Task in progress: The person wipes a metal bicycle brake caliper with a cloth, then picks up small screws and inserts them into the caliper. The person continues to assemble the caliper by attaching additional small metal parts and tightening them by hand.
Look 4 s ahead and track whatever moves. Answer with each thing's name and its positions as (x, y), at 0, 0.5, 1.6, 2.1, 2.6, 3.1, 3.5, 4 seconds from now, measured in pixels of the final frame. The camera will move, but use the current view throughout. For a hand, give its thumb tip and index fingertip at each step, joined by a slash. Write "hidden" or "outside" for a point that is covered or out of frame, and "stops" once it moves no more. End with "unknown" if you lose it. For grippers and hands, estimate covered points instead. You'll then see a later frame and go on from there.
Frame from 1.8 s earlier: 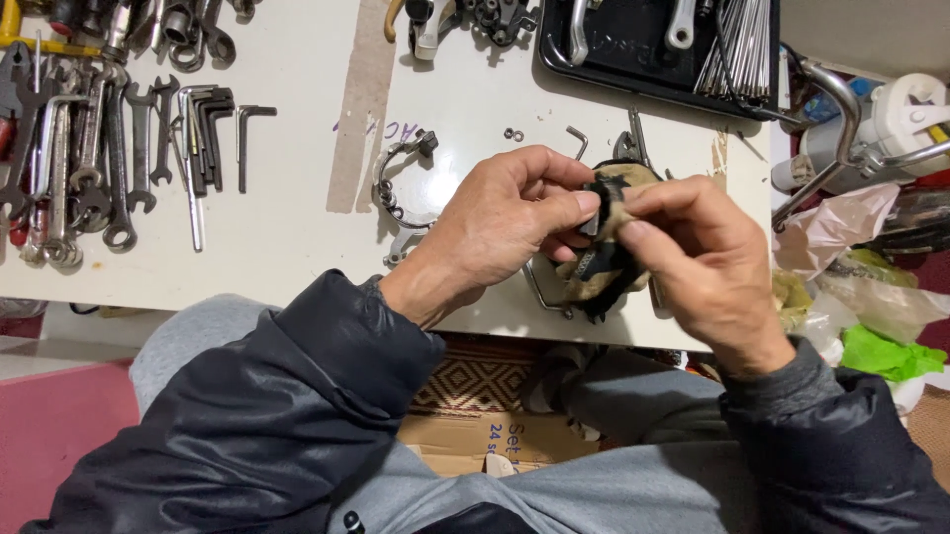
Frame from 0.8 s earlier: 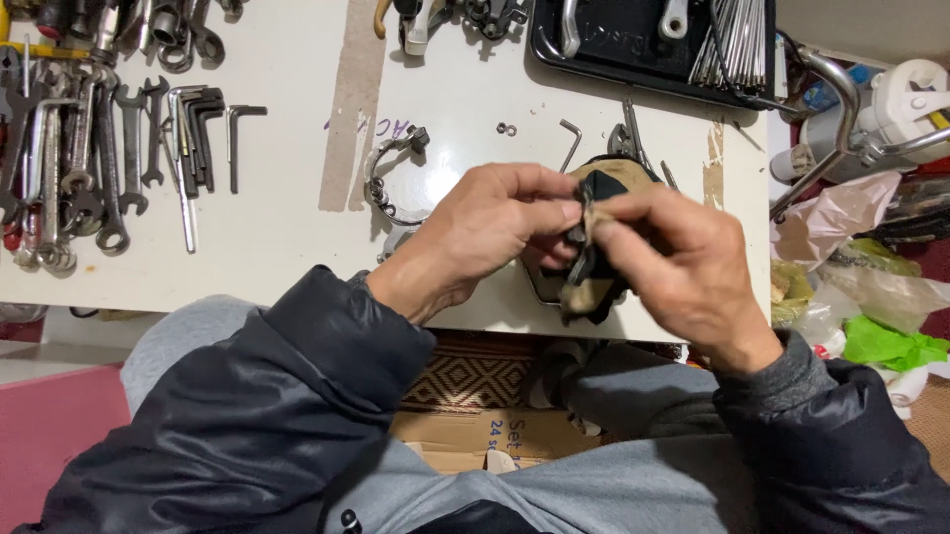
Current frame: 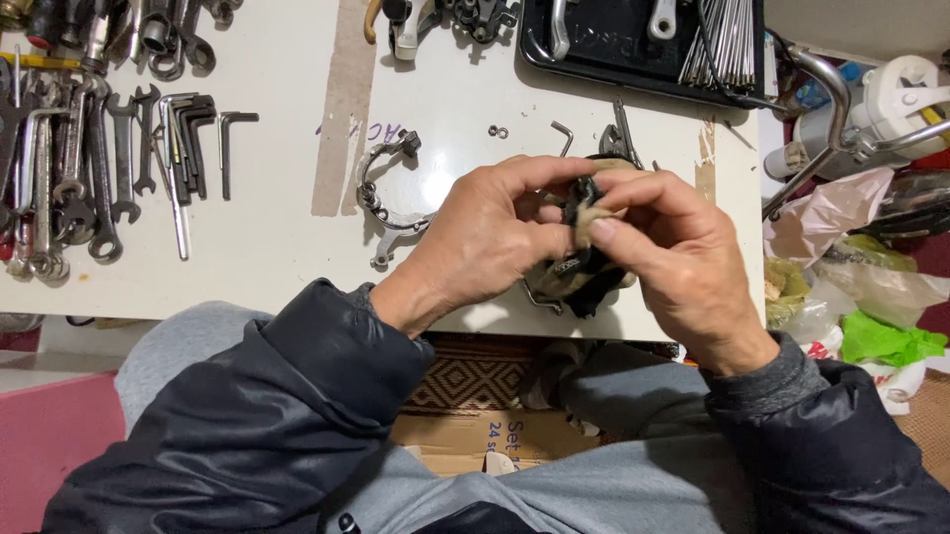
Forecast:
camouflage cloth: (591, 245) (595, 247) (600, 236) (594, 249) (603, 242) (614, 239) (613, 243) (606, 250)
small metal brake pad: (572, 205) hidden (554, 179) (570, 182) (574, 190) (578, 187) (562, 187) hidden
left hand: (593, 242)/(608, 168) (573, 252)/(594, 197) (568, 198)/(568, 160) (571, 206)/(577, 161) (568, 203)/(578, 159) (572, 206)/(587, 153) (565, 206)/(578, 159) (583, 226)/(605, 190)
right hand: (596, 230)/(605, 212) (598, 196)/(618, 191) (635, 185)/(654, 160) (593, 215)/(604, 196) (618, 195)/(628, 186) (626, 168)/(638, 151) (631, 181)/(640, 169) (615, 171)/(623, 165)

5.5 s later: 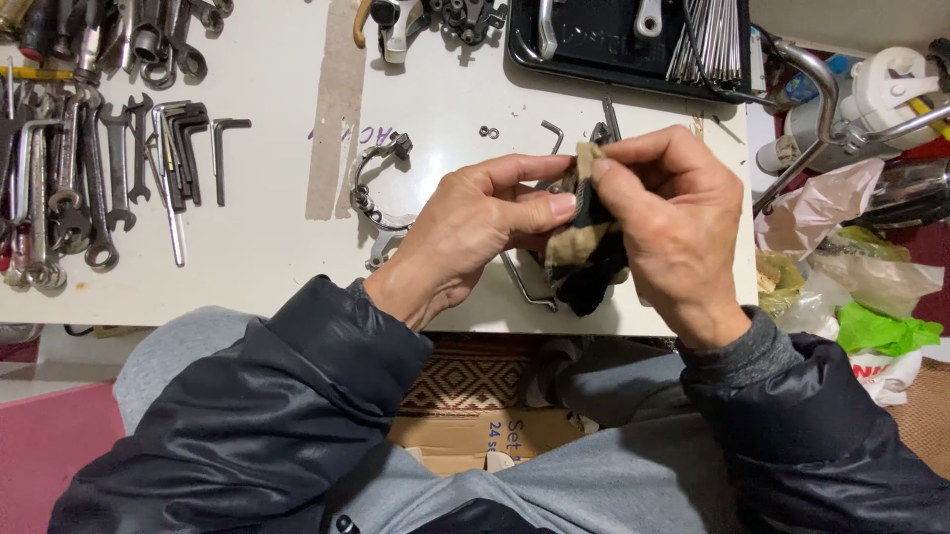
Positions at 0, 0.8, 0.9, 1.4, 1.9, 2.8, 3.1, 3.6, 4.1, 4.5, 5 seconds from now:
small metal brake pad: (564, 184) (565, 178) (564, 177) (558, 171) (542, 166) (549, 170) (549, 172) (573, 162) (549, 153) (540, 158) (517, 171)
metal brake caliper: (370, 209) (370, 209) (370, 209) (370, 209) (370, 209) (370, 209) (370, 209) (385, 175) (397, 149) (479, 197) (490, 218)
left hand: (573, 204)/(578, 167) (564, 196)/(573, 168) (561, 201)/(572, 174) (552, 192)/(556, 171) (550, 180)/(550, 155) (555, 183)/(552, 150) (557, 182)/(546, 157) (506, 131)/(501, 117) (402, 206)/(417, 232) (486, 179)/(487, 175) (508, 176)/(501, 184)
right hand: (596, 158)/(604, 158) (594, 176)/(593, 154) (592, 177)/(590, 168) (607, 170)/(610, 160) (575, 190)/(575, 171) (608, 169)/(603, 159) (594, 198)/(589, 142) (578, 183)/(572, 144) (559, 173)/(560, 154) (553, 173)/(553, 161) (533, 183)/(534, 176)

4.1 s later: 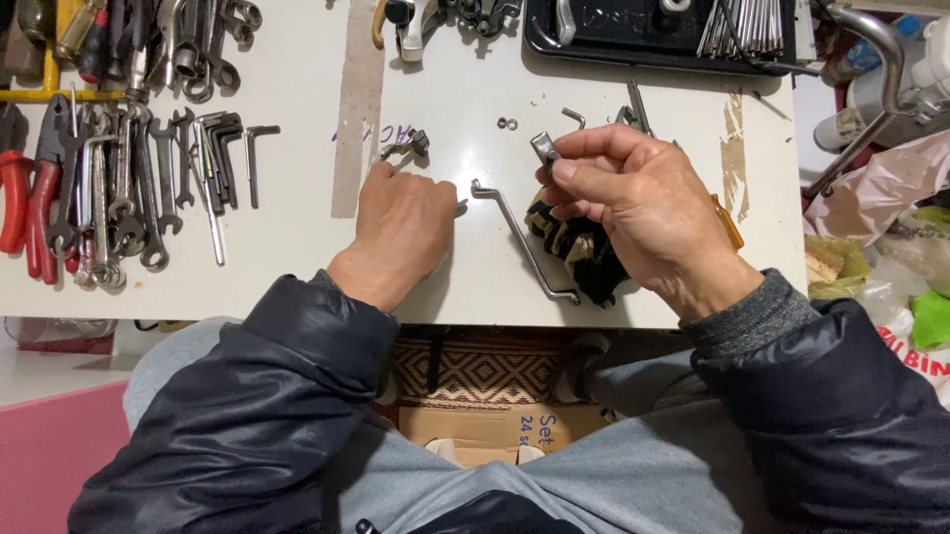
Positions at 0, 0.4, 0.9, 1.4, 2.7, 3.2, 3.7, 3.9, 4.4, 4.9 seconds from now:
small metal brake pad: (545, 150) (535, 155) (512, 169) (507, 173) (499, 179) (465, 157) (452, 175) stops
metal brake caliper: (404, 153) (477, 197) (478, 219) (479, 234) (473, 239) (444, 220) (431, 233) stops
left hand: (412, 208)/(427, 233) (485, 179)/(489, 174) (500, 175)/(495, 184) (506, 184)/(521, 189) (505, 195)/(506, 205) (472, 174)/(479, 189) (453, 191)/(463, 203) (453, 194)/(461, 206) (452, 199)/(465, 208) (449, 201)/(469, 209)
right hand: (555, 169)/(556, 149) (548, 170)/(549, 157) (529, 181)/(530, 174) (532, 184)/(526, 171) (525, 191)/(513, 178) (549, 143)/(547, 134) (514, 136)/(509, 121) (520, 138)/(516, 131) (520, 138)/(513, 133) (497, 139)/(494, 123)

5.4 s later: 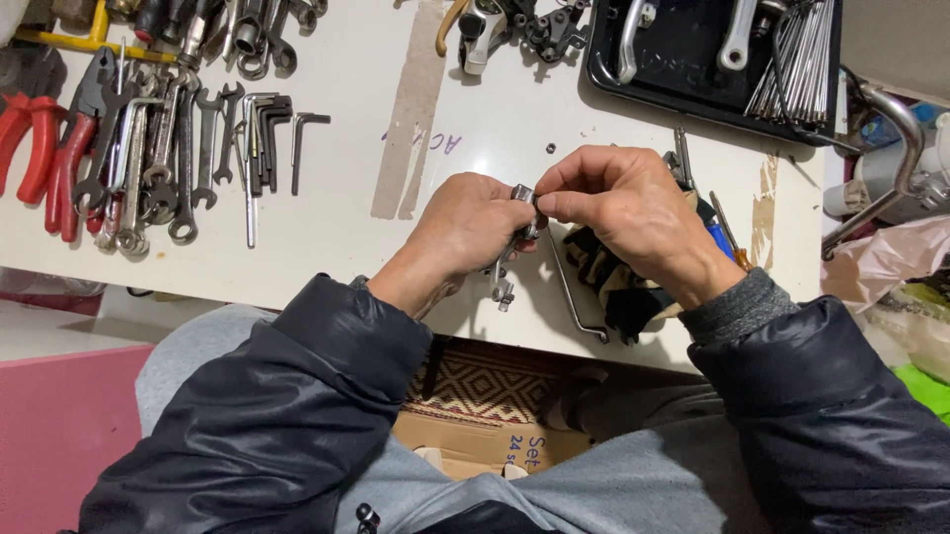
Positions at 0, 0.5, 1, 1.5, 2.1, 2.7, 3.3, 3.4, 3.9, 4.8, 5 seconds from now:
small dark nut: (551, 148) (551, 148) (551, 148) (549, 157) (537, 207) stops
left hand: (534, 216)/(531, 231) (532, 214)/(531, 228) (522, 218)/(525, 224) (520, 221)/(526, 225) (523, 226)/(527, 237) stops
right hand: (540, 209)/(538, 191) (541, 204)/(536, 192) (582, 154)/(579, 145) (557, 152)/(551, 151) (548, 209)/(537, 205) (537, 206)/(538, 208) (540, 214)/(540, 214) stops

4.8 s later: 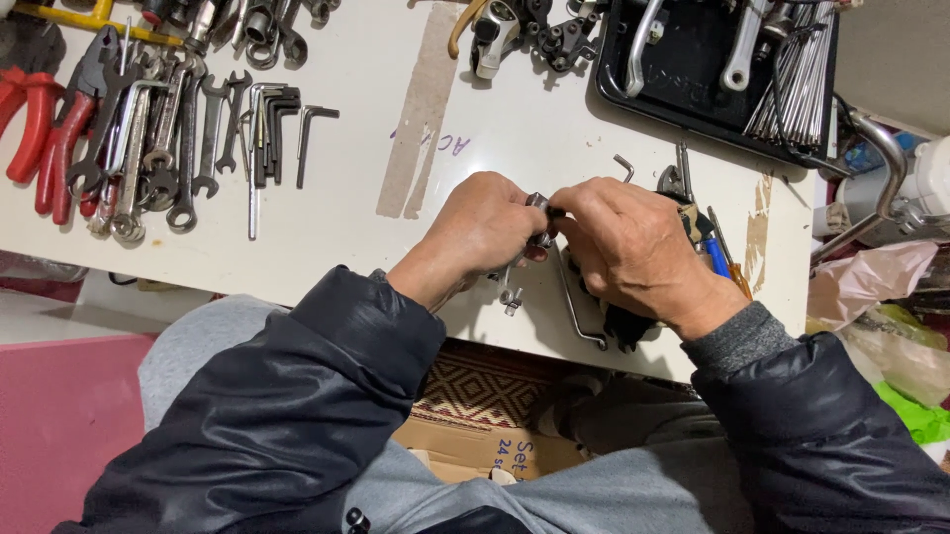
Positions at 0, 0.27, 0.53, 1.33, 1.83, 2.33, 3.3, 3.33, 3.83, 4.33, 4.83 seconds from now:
small metal brake pad: (539, 202) (539, 201) (539, 201) (540, 202) (540, 205) (542, 204) (543, 200) (542, 200) (544, 198) (533, 151) (529, 159)
metal brake caliper: (514, 261) (514, 260) (513, 260) (514, 262) (515, 263) (518, 262) (523, 257) (524, 257) (522, 249) (537, 217) (578, 195)
left hand: (543, 226)/(540, 236) (539, 227)/(538, 238) (540, 227)/(540, 237) (542, 227)/(540, 241) (538, 231)/(538, 241) (538, 230)/(537, 238) (542, 227)/(551, 238) (545, 225)/(553, 238) (541, 176)/(545, 208) (513, 143)/(536, 155) (510, 144)/(531, 167)
right hand: (560, 215)/(555, 209) (562, 212)/(559, 210) (558, 213)/(561, 205) (558, 211)/(553, 213) (560, 211)/(562, 215) (559, 208)/(560, 219) (559, 209)/(560, 208) (559, 209)/(560, 207) (582, 210)/(580, 200) (518, 296)/(545, 189) (601, 190)/(594, 185)

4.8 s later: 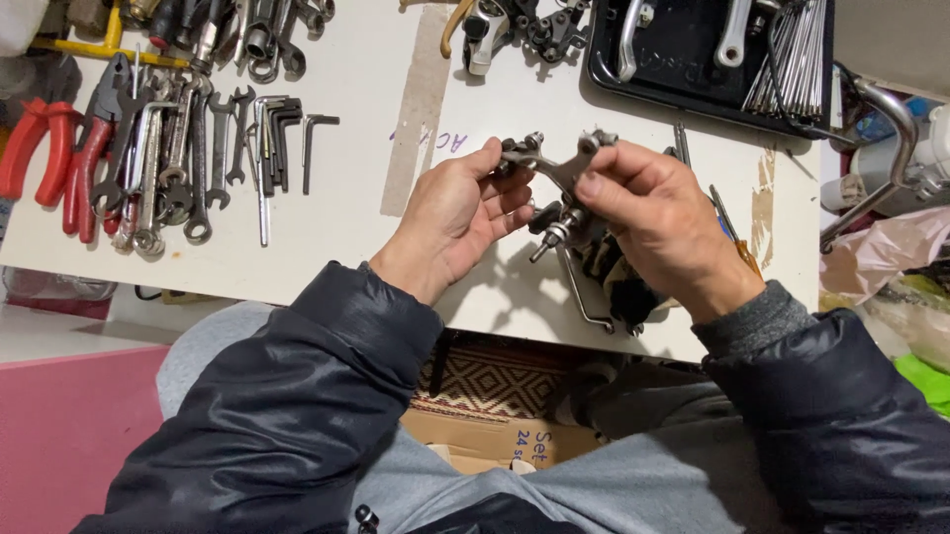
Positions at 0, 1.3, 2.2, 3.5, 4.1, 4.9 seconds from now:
small metal brake pad: (509, 153) (535, 146) (516, 156) (487, 158) (495, 164) (508, 168)
metal brake caliper: (561, 185) (578, 178) (561, 176) (526, 172) (532, 177) (532, 180)
small open-end wrench: hidden hidden hidden (604, 249) (614, 246) (580, 200)
left hand: (492, 140)/(515, 161) (523, 137)/(537, 129) (506, 152)/(518, 145) (480, 156)/(486, 147) (489, 160)/(494, 152) (507, 166)/(507, 154)
right hand: (579, 178)/(572, 174) (574, 198)/(563, 174) (590, 192)/(579, 142) (608, 276)/(626, 257) (614, 262)/(620, 237) (578, 210)/(571, 194)

